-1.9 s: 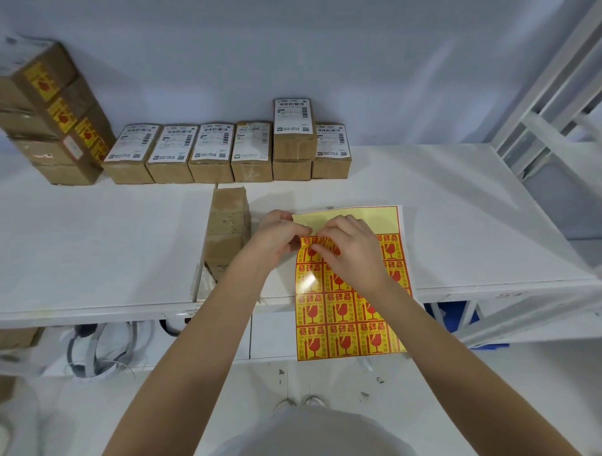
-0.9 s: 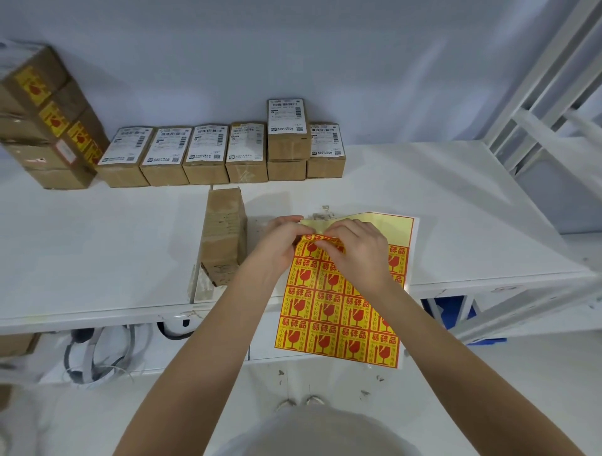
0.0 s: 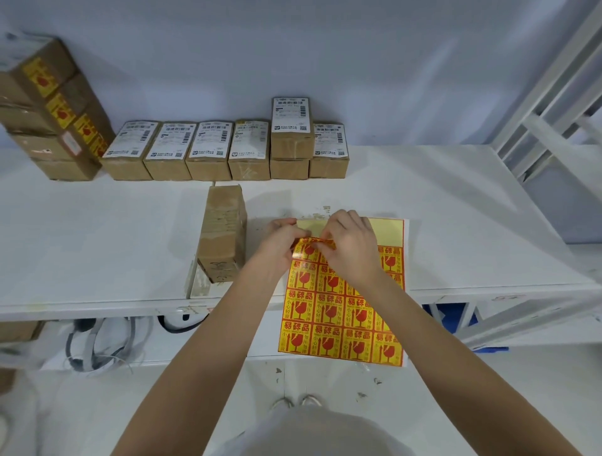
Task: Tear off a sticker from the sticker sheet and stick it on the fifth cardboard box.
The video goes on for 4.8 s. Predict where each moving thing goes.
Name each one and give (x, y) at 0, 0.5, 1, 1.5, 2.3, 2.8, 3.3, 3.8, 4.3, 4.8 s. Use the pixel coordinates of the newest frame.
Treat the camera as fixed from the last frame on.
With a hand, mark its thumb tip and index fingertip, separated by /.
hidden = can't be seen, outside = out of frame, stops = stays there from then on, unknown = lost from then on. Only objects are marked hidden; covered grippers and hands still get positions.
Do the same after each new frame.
yellow and red sticker sheet: (346, 290) (369, 221) (358, 250) (364, 242) (364, 244) (357, 242) (353, 250) (352, 252) (348, 258) (343, 267)
yellow and red fragile sticker: (308, 249) (323, 247) (328, 285) (343, 284) (343, 280) (349, 274) (381, 273) (376, 271) (370, 262) (351, 249)
yellow and red fragile sticker: hidden hidden hidden hidden hidden (330, 249) (322, 246) (321, 245) (322, 246) (325, 235)
left hand: (309, 237)/(300, 221) (316, 235)/(317, 220) (322, 266)/(316, 253) (335, 262)/(332, 247) (335, 259)/(330, 243) (318, 255)/(314, 238) (306, 245)/(288, 220) (287, 255)/(299, 241) (300, 265)/(300, 243) (296, 241)/(311, 217)
right hand: (315, 246)/(326, 236) (323, 226)/(334, 239) (315, 275)/(324, 271) (333, 266)/(340, 274) (338, 263)/(337, 271) (361, 266)/(358, 274) (388, 262)/(374, 266) (384, 262)/(377, 269) (376, 247)/(373, 255) (361, 243)/(359, 241)

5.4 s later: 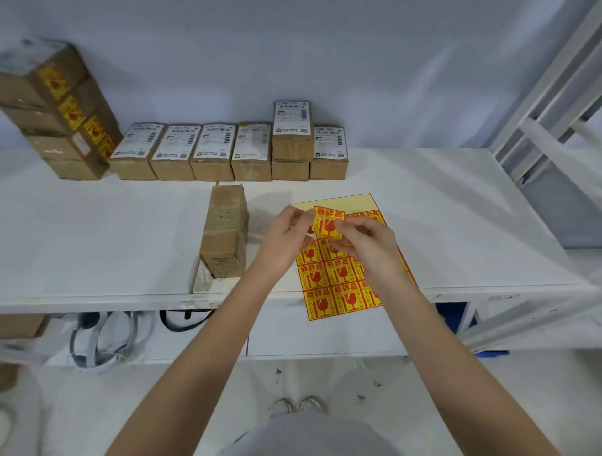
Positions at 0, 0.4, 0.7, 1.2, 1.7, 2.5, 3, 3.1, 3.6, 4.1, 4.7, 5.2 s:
yellow and red fragile sticker: (328, 223) (289, 219) (256, 226) (215, 211) (220, 230) (221, 219) (224, 223) stops
left hand: (312, 208)/(313, 217) (272, 212)/(272, 216) (240, 223)/(240, 221) (201, 219)/(207, 201) (204, 230)/(213, 221) (204, 217)/(212, 207) (207, 221)/(214, 210) (208, 222)/(214, 210) (208, 221)/(215, 210) (209, 221)/(215, 209) (208, 222)/(215, 212) (207, 222)/(207, 207)
right hand: (336, 220)/(339, 220) (302, 210)/(298, 222) (266, 225)/(266, 223) (227, 199)/(226, 205) (232, 226)/(231, 225) (230, 214)/(237, 210) (233, 219)/(237, 213) (232, 219)/(238, 214) (234, 221)/(235, 215) (235, 222)/(235, 217) (224, 227)/(224, 211) (226, 226)/(228, 209)

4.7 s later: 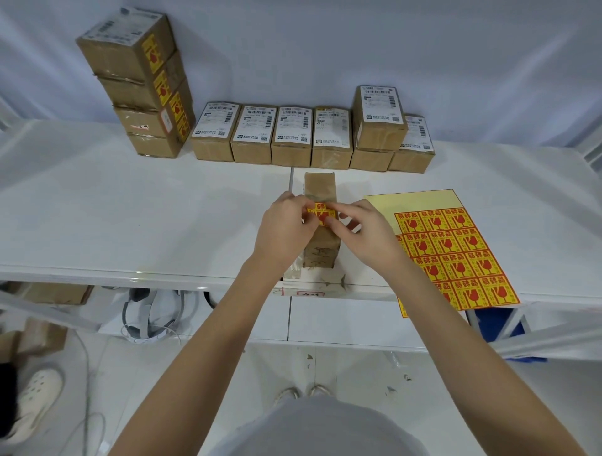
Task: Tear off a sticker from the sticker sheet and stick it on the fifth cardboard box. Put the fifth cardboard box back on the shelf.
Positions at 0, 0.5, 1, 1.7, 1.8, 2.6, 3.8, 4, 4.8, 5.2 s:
small cardboard box: (321, 227) (321, 227) (321, 227) (319, 222) (320, 223) (322, 219) (287, 204) (255, 181) (168, 180) (127, 190)
yellow and red fragile sticker: (322, 213) (320, 213) (322, 214) (320, 214) (321, 214) (325, 218) (301, 200) (275, 182) (187, 181) (143, 189)
left hand: (312, 210)/(315, 200) (312, 210)/(308, 195) (320, 225)/(309, 206) (322, 227)/(303, 195) (322, 226)/(299, 193) (327, 228)/(318, 199) (297, 206)/(262, 194) (273, 187)/(243, 169) (187, 188)/(157, 163) (140, 195)/(111, 168)
right hand: (326, 216)/(323, 199) (327, 216)/(326, 197) (328, 215)/(326, 194) (331, 223)/(332, 196) (332, 221)/(337, 194) (328, 229)/(326, 197) (321, 199)/(312, 204) (287, 172)/(290, 181) (221, 175)/(232, 183) (205, 175)/(216, 174)

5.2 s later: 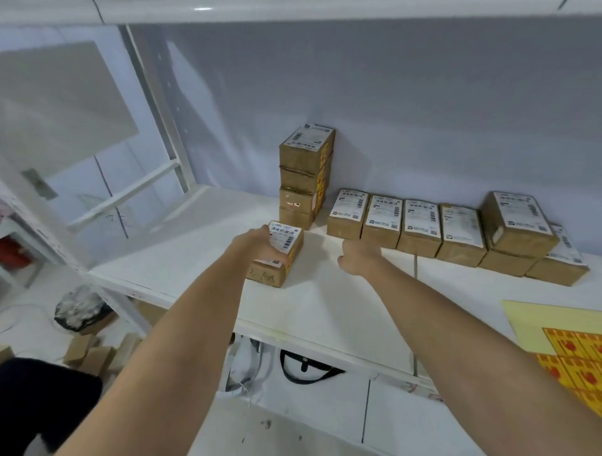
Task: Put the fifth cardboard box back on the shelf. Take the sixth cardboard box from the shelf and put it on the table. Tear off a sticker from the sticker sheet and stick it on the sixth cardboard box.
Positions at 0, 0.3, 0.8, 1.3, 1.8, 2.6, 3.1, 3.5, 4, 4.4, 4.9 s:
small cardboard box: (277, 254) (282, 246) (284, 242) (286, 242) (286, 241) (286, 241) (278, 240) stops
small cardboard box: (348, 213) (348, 213) (348, 213) (347, 211) (345, 218) (340, 229) (351, 234) (399, 261) (471, 320) (490, 333) (468, 331)
left hand: (291, 261)/(269, 235) (297, 254)/(275, 229) (299, 248)/(278, 223) (299, 246)/(276, 221) (296, 236)/(286, 218) (294, 238)/(287, 223) (329, 229)/(324, 233) (392, 244)/(386, 242) (467, 300)/(451, 292) (528, 321)/(477, 319) (473, 315)/(456, 307)
right hand: (342, 252)/(348, 252) (333, 252)/(338, 250) (339, 233)/(344, 219) (332, 230)/(342, 216) (329, 221)/(339, 214) (316, 230)/(350, 218) (330, 231)/(366, 218) (388, 266)/(422, 246) (501, 318)/(504, 323) (528, 324)/(518, 316) (501, 323)/(495, 304)

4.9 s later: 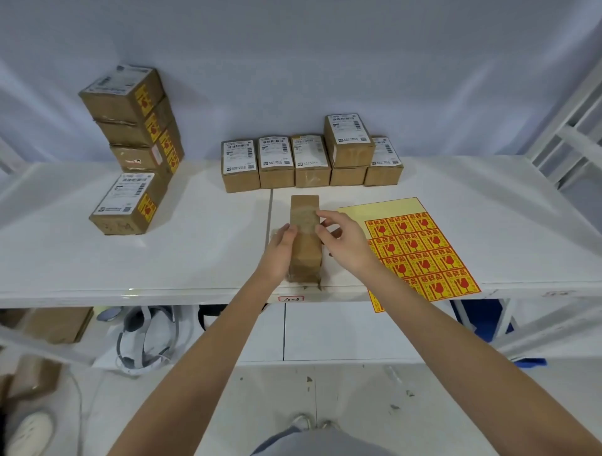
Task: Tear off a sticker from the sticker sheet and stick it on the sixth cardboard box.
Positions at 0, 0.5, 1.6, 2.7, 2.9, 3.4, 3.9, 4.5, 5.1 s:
yellow and red sticker sheet: (409, 251) (409, 251) (407, 265) (402, 265) (403, 267) (406, 269) (404, 270) (400, 274) (399, 273)
small cardboard box: (305, 238) (293, 234) (371, 207) stops
yellow and red fragile sticker: (379, 228) (379, 228) (384, 238) (383, 231) (384, 233) (384, 235) (384, 239) (379, 246) (379, 245)
left hand: (297, 222)/(295, 221) (291, 222)/(299, 206) (379, 229)/(350, 232) (378, 227)/(362, 219) (377, 228)/(363, 219) (378, 229)/(367, 217) (376, 225)/(362, 188) (379, 232)/(370, 212) (382, 242)/(366, 217)
right hand: (317, 223)/(316, 210) (319, 223)/(312, 217) (406, 280)/(407, 268) (381, 224)/(390, 219) (380, 225)/(388, 226) (385, 225)/(388, 233) (379, 234)/(388, 222) (381, 245)/(393, 238) (382, 246)/(393, 242)

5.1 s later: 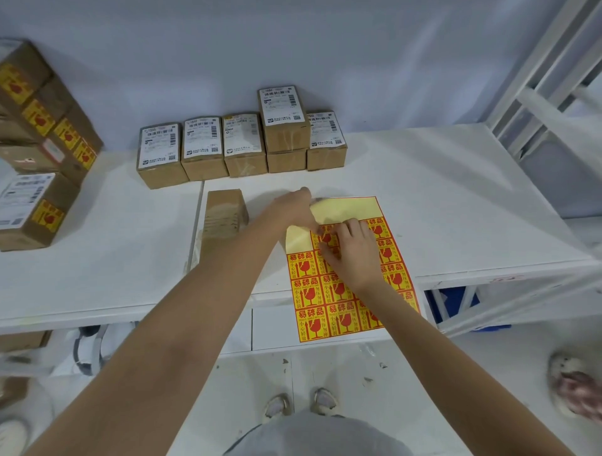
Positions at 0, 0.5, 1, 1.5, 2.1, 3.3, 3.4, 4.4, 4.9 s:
yellow and red sticker sheet: (347, 265) (349, 271) (348, 266) (347, 267) (346, 267) (340, 260) (340, 257) (330, 250) (330, 250)
yellow and red fragile sticker: (325, 236) (325, 239) (322, 237) (319, 239) (323, 241) (349, 222) (353, 221) (282, 209) (224, 210)
left hand: (323, 236)/(308, 207) (313, 230)/(313, 224) (317, 229)/(313, 213) (312, 222)/(311, 208) (311, 242)/(299, 212) (314, 243)/(301, 212) (314, 239)/(302, 210) (269, 204)/(264, 210) (207, 198)/(211, 203)
right hand: (322, 241)/(334, 235) (312, 229)/(329, 230) (306, 222)/(319, 235) (316, 226)/(316, 232) (316, 230)/(317, 240) (356, 219)/(354, 226) (359, 216)/(357, 222) (285, 203)/(287, 211) (235, 202)/(232, 205)

